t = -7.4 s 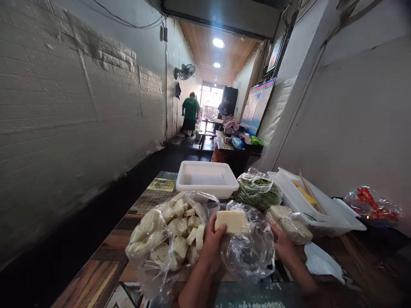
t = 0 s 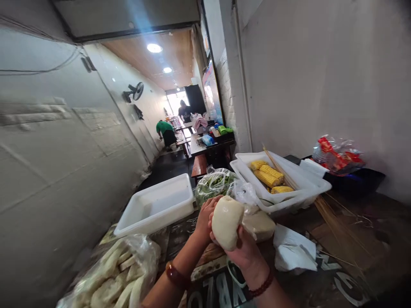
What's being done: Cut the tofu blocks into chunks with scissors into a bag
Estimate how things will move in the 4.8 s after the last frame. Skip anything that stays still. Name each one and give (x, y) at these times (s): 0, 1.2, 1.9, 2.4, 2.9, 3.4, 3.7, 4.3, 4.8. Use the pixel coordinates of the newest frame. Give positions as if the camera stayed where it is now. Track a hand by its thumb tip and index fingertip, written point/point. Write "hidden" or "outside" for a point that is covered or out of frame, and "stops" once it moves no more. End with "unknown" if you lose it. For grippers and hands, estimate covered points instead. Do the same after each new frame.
white tofu block: (227, 222) outside (105, 273) (114, 269) (93, 256) (148, 265) (163, 267) outside (155, 266)
clear bag of tofu chunks: (116, 275) outside outside outside outside outside outside outside outside
right hand: (241, 228)/(220, 213) outside/(73, 300) (100, 270)/(107, 262) (109, 263)/(122, 249) (86, 252)/(101, 242) (141, 266)/(152, 251) (154, 278)/(172, 247) outside/(144, 281) (154, 264)/(162, 250)

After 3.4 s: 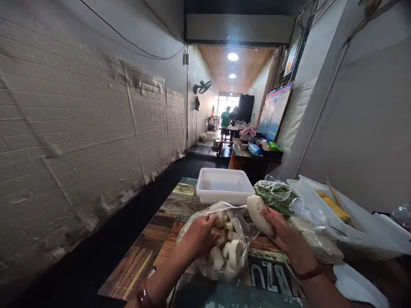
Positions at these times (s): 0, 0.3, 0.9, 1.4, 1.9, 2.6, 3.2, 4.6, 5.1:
white tofu block: (259, 215) (278, 220) (251, 235) (247, 220) (241, 214) (237, 217) (257, 222) hidden (218, 275)
scissors with mint green handles: (295, 259) (295, 259) (295, 259) (295, 259) (295, 259) (295, 259) (295, 259) (295, 259) (287, 248)
clear bag of tofu chunks: (217, 241) (219, 244) (214, 244) (218, 247) (221, 241) (214, 238) (223, 234) stops
left hand: (217, 238)/(221, 222) (217, 255)/(225, 233) (224, 291)/(233, 269) (211, 237)/(217, 223) (206, 228)/(210, 212) (193, 242)/(190, 220) (198, 262)/(197, 235) unknown
right hand: (262, 212)/(254, 208) (284, 222)/(277, 212) (256, 234)/(248, 224) (253, 217)/(247, 212) (246, 210)/(241, 206) (243, 215)/(238, 210) (264, 215)/(250, 216) (297, 269)/(287, 251) (304, 272)/(290, 251)

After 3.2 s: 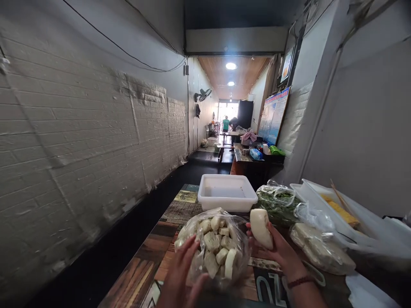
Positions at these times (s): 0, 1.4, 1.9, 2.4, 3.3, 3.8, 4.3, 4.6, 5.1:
white tofu block: (261, 228) hidden (221, 287) (211, 274) (211, 255) (220, 251) (223, 251) (225, 252) (227, 253)
scissors with mint green handles: (310, 271) (310, 271) (299, 258) (291, 255) (273, 245) (280, 251) (280, 254) stops
right hand: (267, 221)/(253, 221) (306, 279)/(294, 258) (313, 281)/(297, 258) unknown

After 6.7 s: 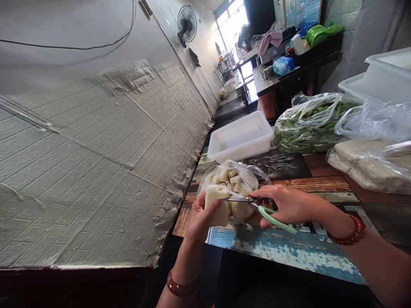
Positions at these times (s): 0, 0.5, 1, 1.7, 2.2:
right hand: (260, 228)/(246, 198) (262, 229)/(246, 197) (259, 222)/(250, 203) (256, 218)/(247, 204) (261, 223)/(247, 195)

